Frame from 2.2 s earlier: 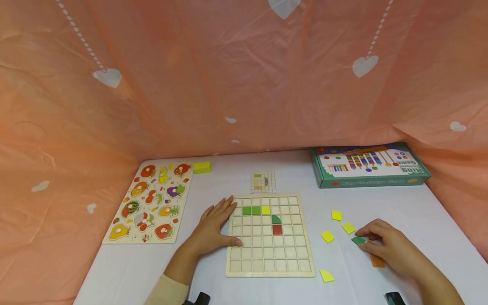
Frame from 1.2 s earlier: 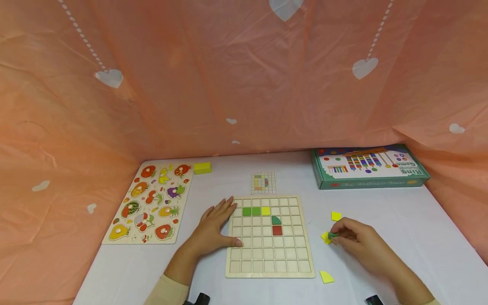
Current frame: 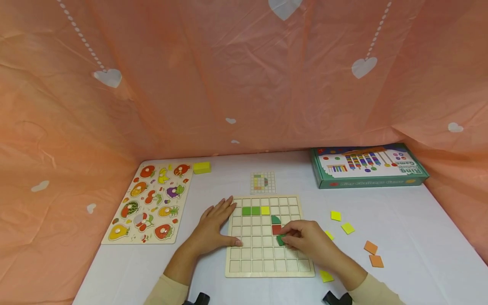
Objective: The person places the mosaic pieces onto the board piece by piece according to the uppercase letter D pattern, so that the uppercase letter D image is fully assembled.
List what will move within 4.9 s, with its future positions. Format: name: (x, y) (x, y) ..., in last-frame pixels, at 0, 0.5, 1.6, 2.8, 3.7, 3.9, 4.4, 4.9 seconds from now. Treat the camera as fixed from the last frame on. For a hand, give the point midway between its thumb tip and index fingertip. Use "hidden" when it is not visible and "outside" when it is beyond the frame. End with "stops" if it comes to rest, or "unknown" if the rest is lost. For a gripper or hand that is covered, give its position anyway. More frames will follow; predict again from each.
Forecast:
yellow quarter-circle tile: (326, 277) (326, 277) (326, 277) (325, 273) (313, 247) (300, 246) (276, 247) (271, 246)
right hand: (278, 239) (275, 238) (326, 220) (320, 274) (309, 246) (296, 245) (274, 245) (269, 246)

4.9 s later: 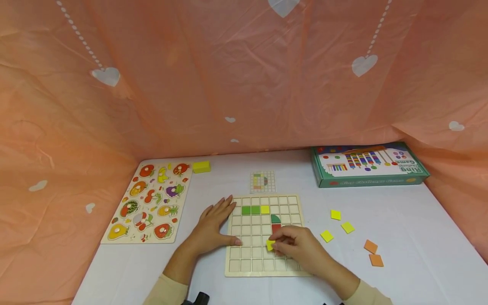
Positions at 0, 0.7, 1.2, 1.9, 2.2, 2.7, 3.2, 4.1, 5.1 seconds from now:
orange square tile: (371, 247) (371, 247) (371, 247) (371, 247) (371, 247) (371, 247) (371, 247) (371, 245) (302, 243)
right hand: (268, 245) (265, 254) (265, 253) (273, 237) (295, 221) (336, 202) (367, 208) (368, 244) (298, 241)

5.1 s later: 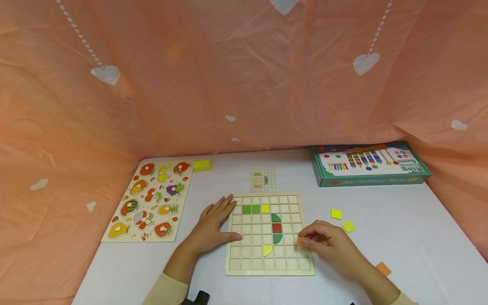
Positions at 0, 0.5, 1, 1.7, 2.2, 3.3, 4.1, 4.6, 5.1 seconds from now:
orange square tile: (303, 242) (265, 253) (257, 253) stops
orange square tile: (384, 269) (384, 269) (384, 269) (384, 269) (384, 269) (384, 269) (384, 266) (384, 257) (347, 242)
right hand: (298, 241) (260, 253) (253, 253) (253, 255) (296, 235) (380, 243) (376, 261) (373, 253) (342, 238)

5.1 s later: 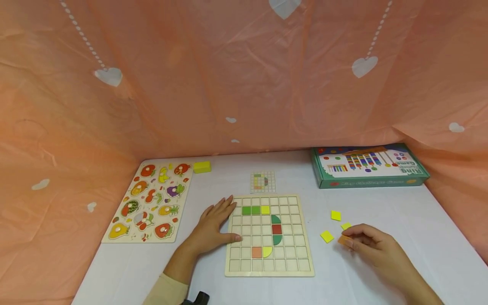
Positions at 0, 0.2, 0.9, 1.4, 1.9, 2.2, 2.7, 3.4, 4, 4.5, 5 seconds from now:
orange square tile: (345, 241) (318, 243) (257, 251) (245, 251) stops
yellow square tile: (335, 216) (335, 216) (335, 216) (335, 216) (335, 216) (335, 216) (335, 216) (336, 214) (337, 214) (321, 215) (280, 235)
right hand: (342, 239) (316, 241) (253, 251) (241, 252) (241, 253) (253, 244) (328, 205) (333, 214) (337, 214) (320, 213) (279, 233)

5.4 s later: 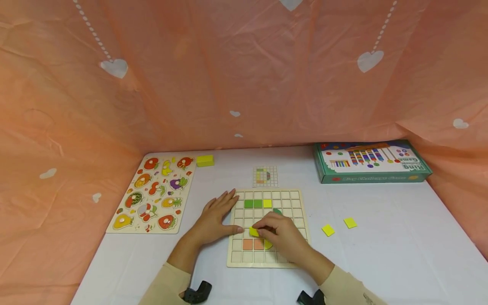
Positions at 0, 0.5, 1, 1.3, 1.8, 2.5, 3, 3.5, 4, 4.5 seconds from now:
yellow square tile: (350, 223) (350, 223) (350, 223) (350, 223) (350, 223) (350, 223) (350, 222) (351, 222) (335, 220) (300, 223)
right hand: (252, 231) (246, 231) (245, 232) (257, 222) (308, 205) (356, 202) (345, 224) (348, 222) (333, 219) (299, 222)

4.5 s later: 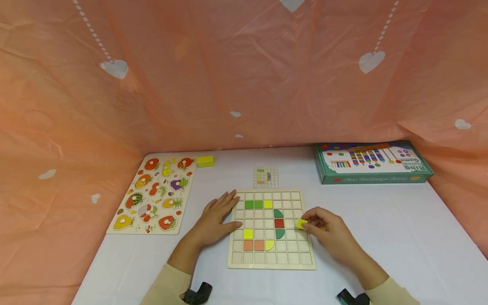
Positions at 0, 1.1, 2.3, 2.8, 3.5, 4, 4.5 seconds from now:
yellow square tile: (301, 224) (248, 224) stops
yellow square tile: (328, 231) (328, 231) (328, 231) (328, 231) (328, 231) (328, 228) (327, 218)
right hand: (300, 223) (246, 223) (265, 214) (308, 201) (325, 207) (324, 229) (323, 220)

